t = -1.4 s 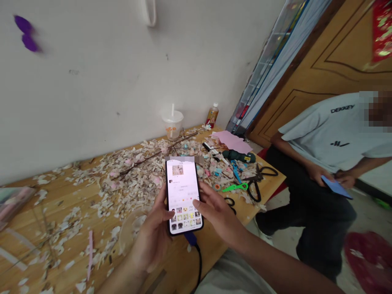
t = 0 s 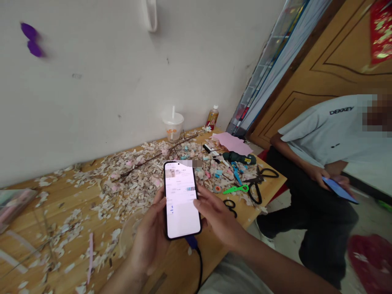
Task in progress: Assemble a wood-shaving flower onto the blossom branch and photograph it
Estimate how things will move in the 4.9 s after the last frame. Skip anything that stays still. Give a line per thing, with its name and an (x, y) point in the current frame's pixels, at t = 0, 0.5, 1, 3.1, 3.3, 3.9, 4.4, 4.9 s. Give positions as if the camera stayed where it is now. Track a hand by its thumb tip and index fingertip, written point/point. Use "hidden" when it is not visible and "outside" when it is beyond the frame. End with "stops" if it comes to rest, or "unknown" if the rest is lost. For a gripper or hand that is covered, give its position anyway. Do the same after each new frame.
black smartphone: (182, 199) (181, 199) (182, 199) (88, 221) (83, 224) stops
blue hot glue gun: (191, 241) (191, 241) (191, 241) (183, 229) (187, 230) (201, 229) (179, 255) (175, 252)
clear plastic bowl of shavings: (133, 233) (133, 233) (133, 233) (133, 233) (133, 233) (140, 244) (138, 247) (138, 247)
left hand: (170, 195)/(171, 179) (171, 194)/(172, 179) (170, 195)/(172, 180) (98, 229)/(85, 225) (110, 234)/(108, 235) (120, 236)/(122, 229) (94, 231)/(100, 220) (157, 212)/(161, 212)
right hand: (190, 201)/(185, 186) (194, 198)/(187, 185) (192, 196)/(186, 188) (187, 243)/(182, 236) (190, 244)/(186, 239) (201, 249)/(195, 231) (199, 250)/(185, 240) (199, 247)/(180, 236)

